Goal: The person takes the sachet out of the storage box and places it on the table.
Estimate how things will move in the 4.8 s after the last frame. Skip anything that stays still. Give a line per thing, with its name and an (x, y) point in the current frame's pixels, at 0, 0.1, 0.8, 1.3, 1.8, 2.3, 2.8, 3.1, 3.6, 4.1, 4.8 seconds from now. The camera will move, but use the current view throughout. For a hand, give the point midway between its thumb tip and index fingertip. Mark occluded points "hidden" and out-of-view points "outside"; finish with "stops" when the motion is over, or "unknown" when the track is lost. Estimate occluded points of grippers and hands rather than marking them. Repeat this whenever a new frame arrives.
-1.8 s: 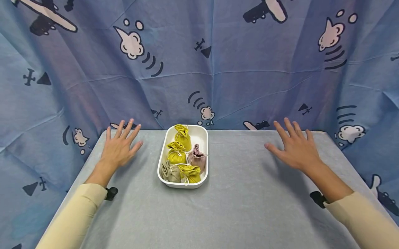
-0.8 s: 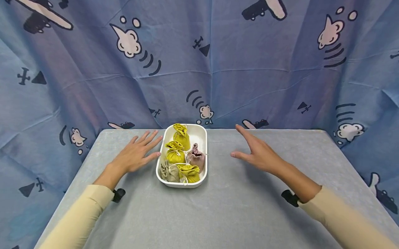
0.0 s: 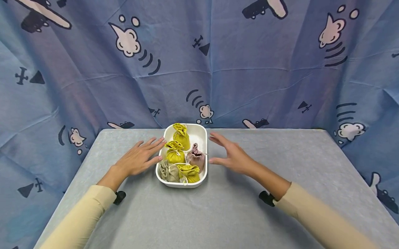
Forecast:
pink sachet: (196, 158) (196, 158) (196, 158) (196, 158) (195, 157) (196, 156) (198, 147) (203, 143) (220, 143) (231, 149) (233, 153)
right hand: (216, 146) (213, 147) (200, 149) (200, 148) (200, 147) (200, 141) (203, 131) (208, 126) (226, 126) (237, 132) (240, 137)

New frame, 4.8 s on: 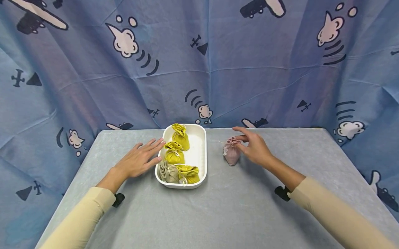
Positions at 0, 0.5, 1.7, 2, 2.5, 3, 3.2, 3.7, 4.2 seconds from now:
right hand: (239, 136) (232, 136) (198, 156) (192, 164) (188, 169) (187, 170) (188, 169) (189, 164) (191, 157)

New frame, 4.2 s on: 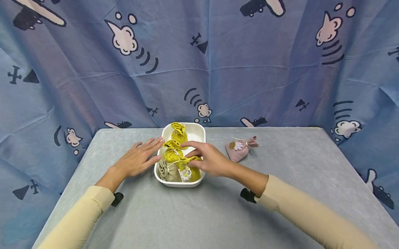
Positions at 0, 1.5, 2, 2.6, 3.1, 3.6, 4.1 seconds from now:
yellow sachet: (190, 170) (220, 143) (224, 142) (222, 147) (222, 151) stops
right hand: (191, 155) (222, 128) (227, 128) (226, 134) (227, 137) (219, 134) (201, 141)

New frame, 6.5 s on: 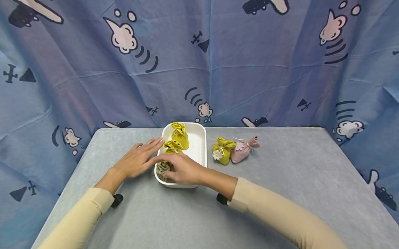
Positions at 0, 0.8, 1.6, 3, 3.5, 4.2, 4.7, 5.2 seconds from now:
gray-beige sachet: (167, 172) (174, 169) (188, 159) (244, 160) (253, 164) (259, 163) stops
right hand: (164, 168) (173, 157) (188, 145) (250, 145) (260, 148) (264, 149) (246, 143) (216, 144)

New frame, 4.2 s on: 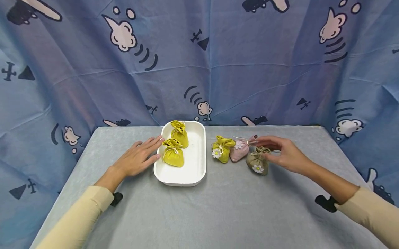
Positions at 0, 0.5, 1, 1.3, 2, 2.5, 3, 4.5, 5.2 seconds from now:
yellow sachet: (173, 154) (173, 154) (173, 154) (173, 154) (173, 154) (173, 154) (172, 154) (176, 155) (188, 151)
right hand: (263, 147) (245, 142) (215, 143) (204, 145) (185, 144) (176, 144) (173, 144) (177, 144) (191, 140)

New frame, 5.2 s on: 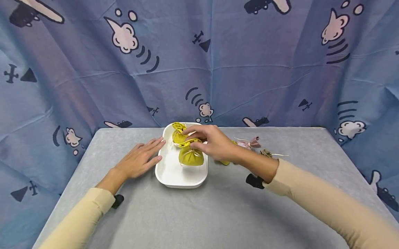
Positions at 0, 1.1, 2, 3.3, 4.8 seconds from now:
yellow sachet: (191, 154) (232, 166) (244, 168) (244, 170) hidden
right hand: (193, 142) (237, 151) (249, 156) (205, 134) (186, 129)

